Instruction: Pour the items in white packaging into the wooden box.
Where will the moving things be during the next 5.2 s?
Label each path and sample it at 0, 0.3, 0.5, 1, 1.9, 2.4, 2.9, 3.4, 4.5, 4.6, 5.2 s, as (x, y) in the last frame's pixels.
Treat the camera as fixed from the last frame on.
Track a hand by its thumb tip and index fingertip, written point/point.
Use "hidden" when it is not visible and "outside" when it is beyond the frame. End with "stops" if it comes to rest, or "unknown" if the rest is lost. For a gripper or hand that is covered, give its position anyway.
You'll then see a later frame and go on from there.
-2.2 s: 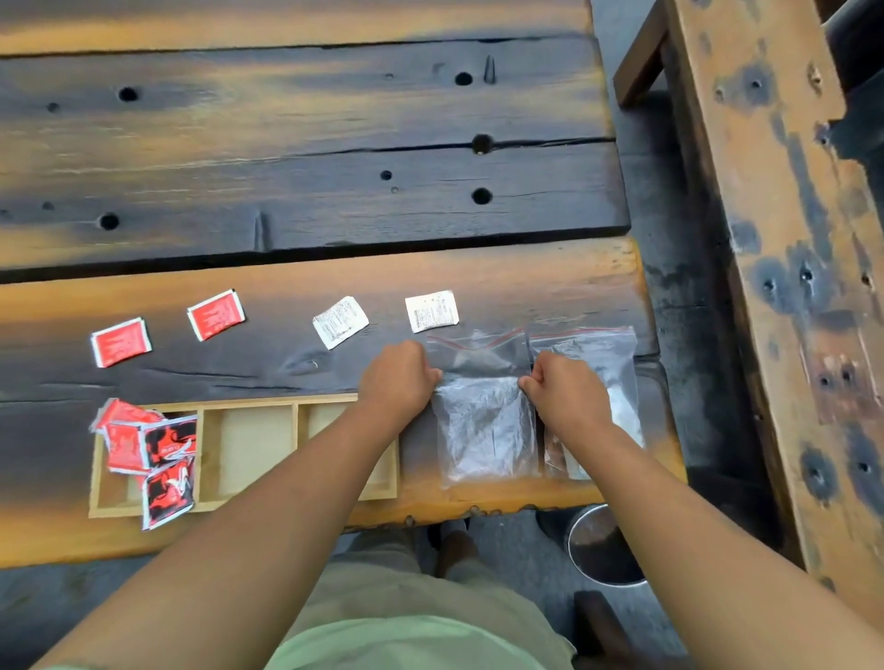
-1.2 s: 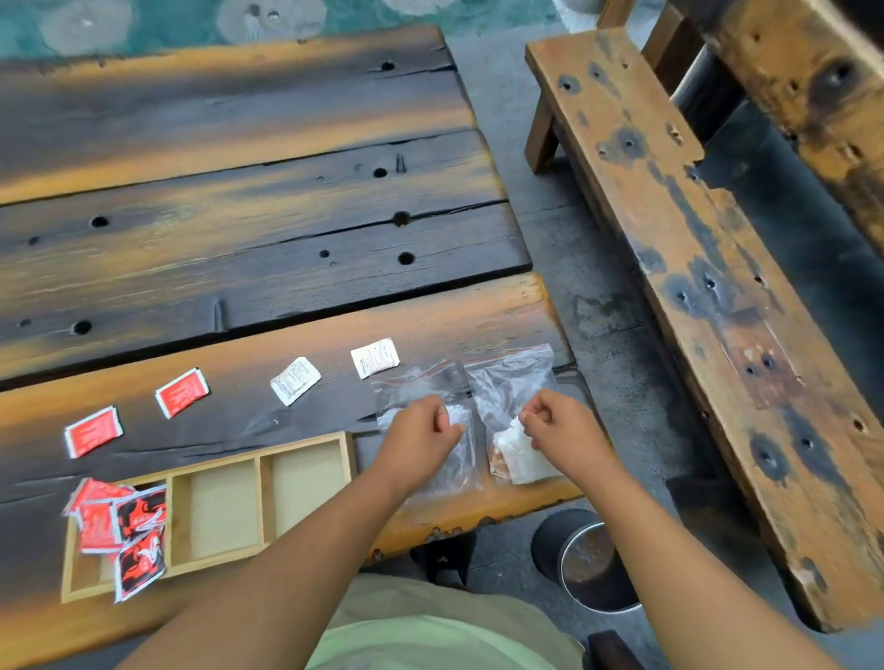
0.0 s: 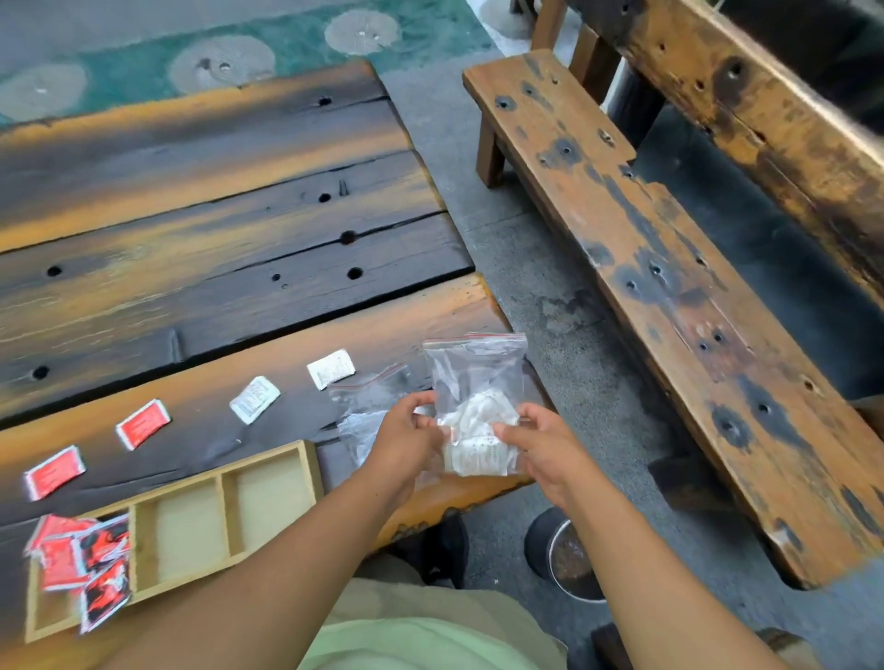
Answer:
clear zip bag with red seal: (477, 405) (380, 432) (290, 489) (95, 639) (89, 595) (132, 581) (137, 600) (128, 605) (114, 631) (105, 651) outside
bunch of white and brown sachets: (479, 435) (386, 464) (298, 528) outside (64, 669) (107, 662) outside (97, 668) outside outside outside
left hand: (446, 436)/(441, 403) (354, 474)/(339, 424) (250, 492)/(243, 465) outside (69, 541)/(68, 561) (129, 585)/(138, 543) (112, 550)/(129, 554) (117, 538)/(150, 559) (109, 567)/(126, 579) (98, 575)/(113, 582) (48, 587)/(111, 611)
right hand: (494, 434)/(496, 426) (403, 448)/(410, 435) (326, 501)/(329, 486) (176, 637)/(186, 604) (167, 562)/(174, 521) (114, 558)/(145, 564) (160, 577)/(128, 610) (131, 571)/(139, 605) (109, 586)/(83, 620) (95, 597)/(72, 626) (70, 587)/(79, 625)

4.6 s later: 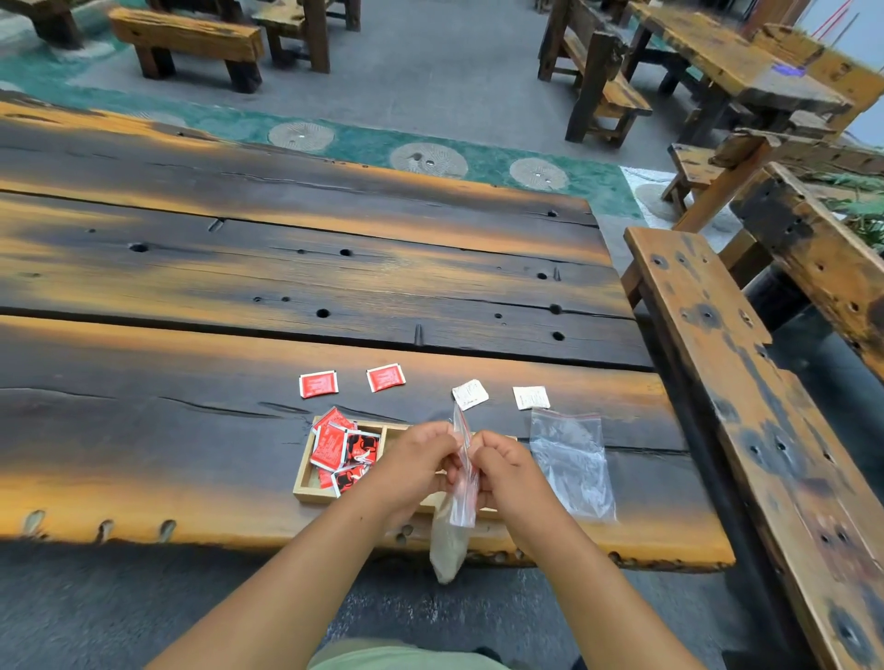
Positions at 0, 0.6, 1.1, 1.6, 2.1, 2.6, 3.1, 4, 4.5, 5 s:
clear zip bag with red seal: (457, 497) (445, 504) (452, 479) (468, 486) (483, 440) (518, 427) (514, 427) (493, 491) (488, 497) (485, 492)
bunch of white and brown sachets: (449, 548) (435, 541) (443, 496) (475, 510) (455, 490) (494, 476) (501, 482) (490, 543) (488, 542) (486, 529)
left hand: (462, 445)/(472, 454) (477, 429)/(476, 470) (421, 454)/(408, 460) (420, 449)/(424, 427) (511, 470)/(470, 335) (549, 383)/(519, 330) (516, 355)/(517, 344) (487, 435)/(518, 462) (478, 460)/(514, 491) (475, 454)/(507, 485)
right hand: (469, 456)/(455, 467) (461, 441)/(456, 469) (508, 462)/(512, 479) (524, 459)/(523, 480) (556, 406)/(564, 422) (589, 330)/(611, 353) (569, 400)/(554, 422) (504, 523)/(491, 520) (493, 517)/(486, 533) (488, 506)/(486, 523)

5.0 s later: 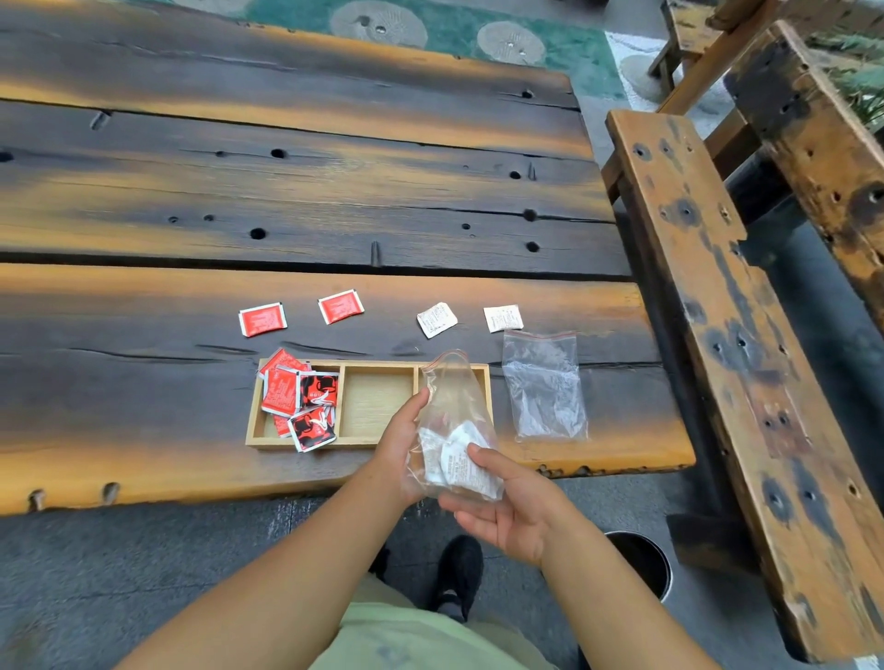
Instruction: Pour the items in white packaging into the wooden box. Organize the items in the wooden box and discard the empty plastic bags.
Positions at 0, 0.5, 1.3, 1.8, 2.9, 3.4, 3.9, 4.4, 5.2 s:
clear zip bag with red seal: (454, 431) (458, 429) (461, 439) (473, 443) (467, 396) (499, 389) (569, 378) (550, 391) (553, 388)
bunch of white and brown sachets: (459, 460) (459, 432) (456, 410) (459, 401) stops
left hand: (443, 391)/(479, 417) (444, 389)/(476, 412) (442, 395)/(472, 408) (449, 392)/(482, 408) (461, 343)/(473, 350) (499, 344)/(505, 339) (533, 351)/(537, 355) (511, 366)/(507, 374) (528, 404)/(542, 389)
right hand: (458, 451)/(457, 464) (460, 452)/(449, 467) (469, 463)/(456, 472) (484, 473)/(465, 478) (472, 449)/(469, 439) (547, 363)/(548, 374) (596, 352)/(606, 356) (576, 370)/(588, 375) (576, 395)/(569, 385)

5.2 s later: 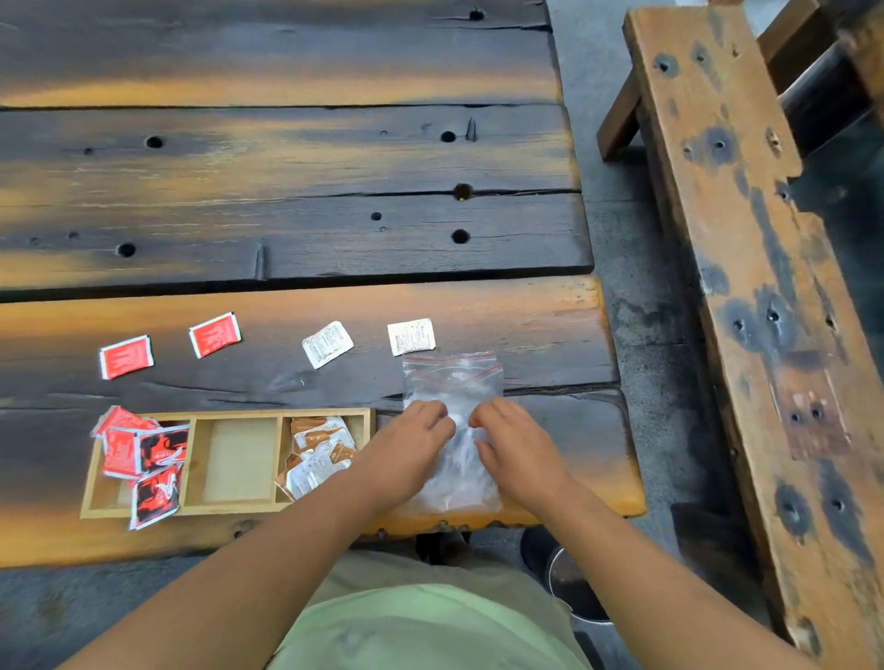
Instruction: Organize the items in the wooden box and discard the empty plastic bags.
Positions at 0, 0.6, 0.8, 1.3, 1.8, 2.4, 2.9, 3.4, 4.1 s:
left hand: (423, 452)/(442, 433) (439, 479)/(445, 393) (444, 481)/(450, 392) (447, 482)/(456, 392) (419, 443)/(416, 419) (293, 472)/(288, 458) (301, 473)/(299, 454) (293, 461)/(316, 451) (292, 459)/(306, 459)
right hand: (481, 443)/(474, 429) (472, 467)/(470, 389) (476, 470)/(473, 389) (482, 464)/(478, 387) (452, 428)/(453, 402) (330, 493)/(333, 456) (313, 518)/(328, 465) (323, 484)/(320, 482) (325, 479)/(320, 468)

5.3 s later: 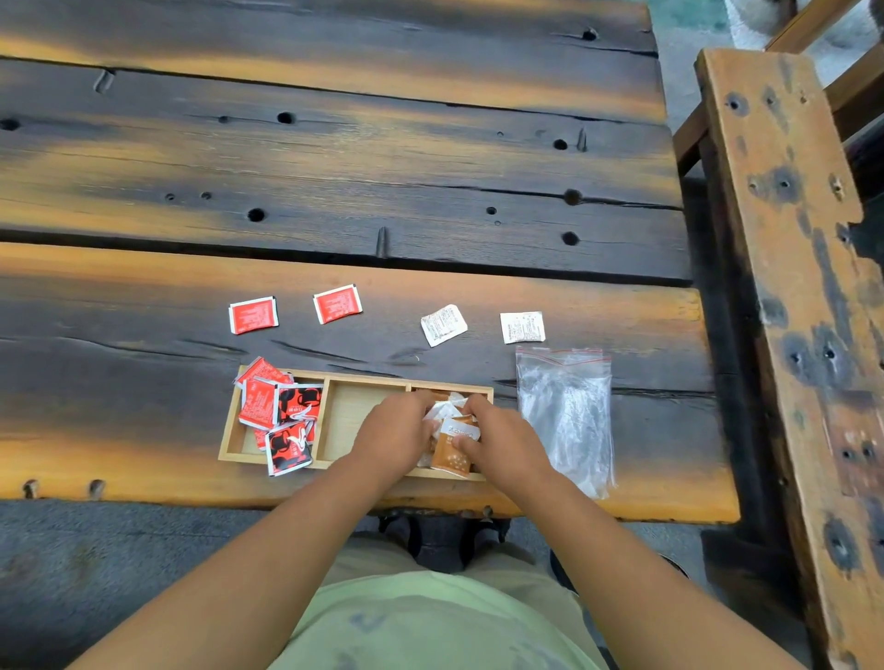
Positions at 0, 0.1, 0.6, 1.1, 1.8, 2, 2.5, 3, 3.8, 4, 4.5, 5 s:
left hand: (436, 416)/(429, 418) (435, 417)/(425, 408) (447, 426)/(422, 408) (361, 441)/(348, 411) (275, 453)/(278, 451) (267, 425)/(260, 425) (272, 403)/(266, 361) (276, 429)/(276, 388) (263, 408)/(271, 392) (247, 376)/(256, 372) (255, 318)/(251, 304) (273, 326)/(260, 296)
right hand: (456, 434)/(465, 411) (455, 435)/(464, 410) (460, 432)/(467, 404) (367, 457)/(370, 433) (298, 454)/(300, 445) (295, 428)/(299, 417) (297, 416)/(293, 380) (291, 416)/(291, 387) (286, 407)/(294, 386) (296, 378)/(296, 369) (338, 312)/(340, 294) (342, 306)/(342, 284)

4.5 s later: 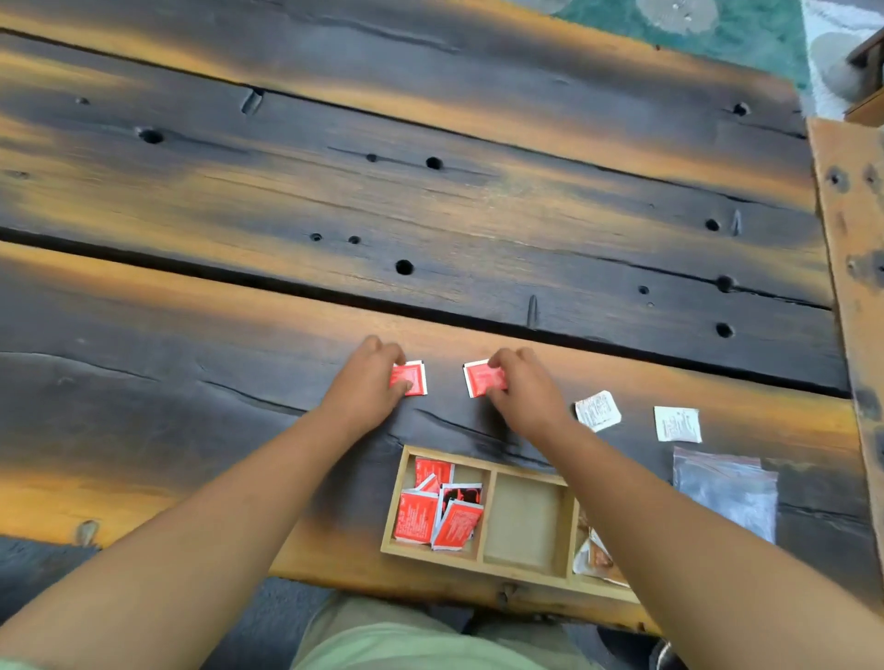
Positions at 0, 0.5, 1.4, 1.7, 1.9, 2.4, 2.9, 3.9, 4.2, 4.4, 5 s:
red sachet: (406, 378) (409, 383) (417, 436) (424, 500) (420, 511) (417, 512) (421, 509) (431, 500) stops
red sachet: (485, 377) (482, 377) (493, 465) (477, 511) (466, 514) (458, 514) (460, 514) (474, 501) (478, 497) stops
left hand: (407, 385)/(401, 367) (417, 390)/(403, 355) (411, 427)/(421, 430) (413, 491)/(416, 490) (416, 495)/(412, 486) (416, 496)/(393, 500) (420, 494)/(397, 497) (595, 444)/(587, 447) (605, 421)/(595, 393) (603, 416)/(586, 387) (587, 412)/(590, 395)
right hand: (494, 388)/(492, 366) (491, 377)/(491, 352) (495, 455)/(492, 458) (476, 507)/(486, 503) (464, 505)/(479, 505) (458, 501)/(490, 485) (463, 503)/(493, 489) (691, 443)/(694, 444) (692, 433)/(700, 407) (675, 428)/(684, 399) (670, 421)/(680, 399)

